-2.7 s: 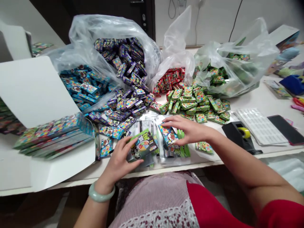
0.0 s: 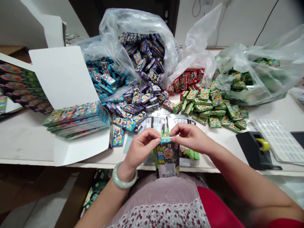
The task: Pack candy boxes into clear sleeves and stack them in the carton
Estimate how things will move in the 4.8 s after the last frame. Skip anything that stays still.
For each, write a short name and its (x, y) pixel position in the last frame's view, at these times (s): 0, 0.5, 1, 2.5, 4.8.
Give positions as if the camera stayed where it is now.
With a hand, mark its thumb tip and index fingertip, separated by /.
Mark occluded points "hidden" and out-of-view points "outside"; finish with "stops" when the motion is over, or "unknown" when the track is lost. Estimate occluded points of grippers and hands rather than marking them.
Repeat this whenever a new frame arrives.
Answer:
black and green printed sleeve: (168, 159) (167, 159) (170, 156) (173, 154) hidden
left hand: (161, 140)/(161, 141) (159, 146)/(161, 142) (160, 142)/(162, 137) (167, 136)/(168, 136) (144, 119)/(144, 110)
right hand: (171, 141)/(171, 138) (173, 145)/(172, 143) (178, 141)/(176, 141) (172, 132)/(175, 134) (198, 141)/(198, 141)

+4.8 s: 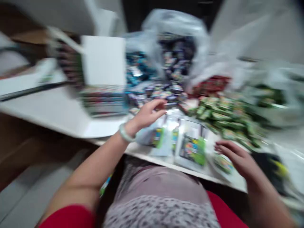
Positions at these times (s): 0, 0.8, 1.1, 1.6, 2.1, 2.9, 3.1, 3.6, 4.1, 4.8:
green candy box: (223, 164) (240, 159) (248, 161) (279, 168) stops
white sticker strip: hidden (230, 148) (230, 150) (233, 153) (234, 152) (233, 152) (233, 152) (235, 151) (236, 149) (236, 148)
left hand: (168, 111)/(170, 103) (217, 141)/(218, 138) (220, 143)/(222, 140) (221, 144)/(224, 143) (224, 144)/(225, 142) (225, 144)/(224, 142) (225, 144)/(224, 141) (228, 145)/(225, 140) (227, 141)/(226, 142) (225, 140)/(223, 140)
right hand: (214, 145)/(213, 145) (240, 162)/(241, 156) (234, 164)/(234, 159) (242, 166)/(244, 160) (242, 164)/(245, 157) (240, 161)/(242, 153) (245, 161)/(245, 156) (249, 161)/(246, 156) (246, 158)/(244, 157) (248, 154)/(246, 156)

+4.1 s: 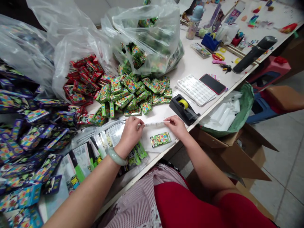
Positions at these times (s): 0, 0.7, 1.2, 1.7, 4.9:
white sticker strip: (155, 124) (154, 122) (155, 124) (154, 124) (145, 123)
right hand: (165, 123)/(165, 122) (164, 119)/(165, 121) (161, 125)/(162, 120) (158, 126)/(159, 124) (148, 126)/(150, 123)

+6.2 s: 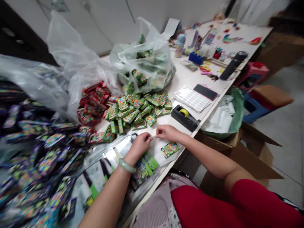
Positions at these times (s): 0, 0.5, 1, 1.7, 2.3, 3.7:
white sticker strip: (153, 137) (155, 137) (156, 135) (155, 133) (161, 132) hidden
left hand: (153, 137)/(152, 140) (153, 138)/(152, 139) (152, 137)/(153, 138) (150, 135)/(152, 135) (150, 137)/(153, 135) outside/(104, 215)
right hand: (157, 137)/(157, 137) (158, 135)/(156, 134) (158, 135)/(158, 135) (160, 136)/(158, 131) (169, 132)/(164, 123) (112, 182)/(105, 172)

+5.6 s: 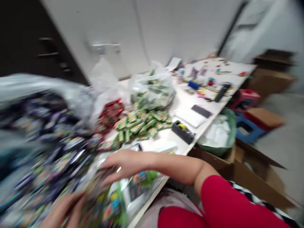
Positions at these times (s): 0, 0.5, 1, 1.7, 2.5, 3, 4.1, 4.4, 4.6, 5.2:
black and green printed sleeve: (105, 201) (104, 201) (103, 201) outside outside (117, 221) outside outside outside outside

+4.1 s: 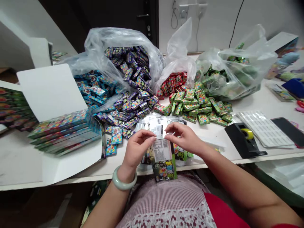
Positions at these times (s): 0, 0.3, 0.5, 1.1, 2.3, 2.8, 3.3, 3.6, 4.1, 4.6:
white sticker strip: (213, 144) (213, 144) (213, 144) (213, 144) (207, 139) (202, 129) (202, 129) (202, 129) hidden hidden
black and green printed sleeve: (163, 160) (161, 161) (160, 162) (163, 161) hidden hidden (161, 153) (163, 153) (169, 157) (164, 159)
left hand: (155, 138)/(153, 136) (152, 139)/(151, 140) (153, 146)/(153, 144) (156, 144)/(156, 140) unknown
right hand: (165, 137)/(166, 136) (162, 137)/(164, 139) (166, 145)/(164, 145) (170, 142)/(168, 142) (227, 147)/(223, 140) (220, 132)/(218, 130) (218, 132)/(216, 133) (218, 132)/(217, 133) (201, 130)/(204, 132) (164, 136)/(167, 137)

